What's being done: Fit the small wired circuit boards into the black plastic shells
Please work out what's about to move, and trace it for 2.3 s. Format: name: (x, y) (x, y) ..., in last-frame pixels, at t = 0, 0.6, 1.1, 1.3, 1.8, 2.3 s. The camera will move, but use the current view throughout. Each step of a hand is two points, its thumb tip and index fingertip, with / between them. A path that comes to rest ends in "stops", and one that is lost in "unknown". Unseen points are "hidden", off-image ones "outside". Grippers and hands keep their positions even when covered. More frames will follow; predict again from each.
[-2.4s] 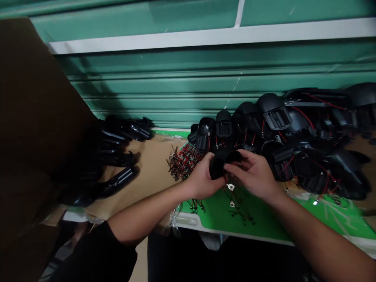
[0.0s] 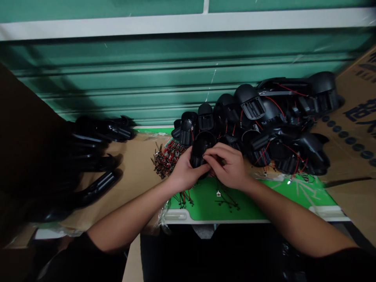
left hand: (214, 165)/(206, 154) (210, 158)/(207, 152) (208, 159)/(204, 153) (207, 161)/(203, 153) (205, 164)/(203, 155) (203, 162)/(202, 152)

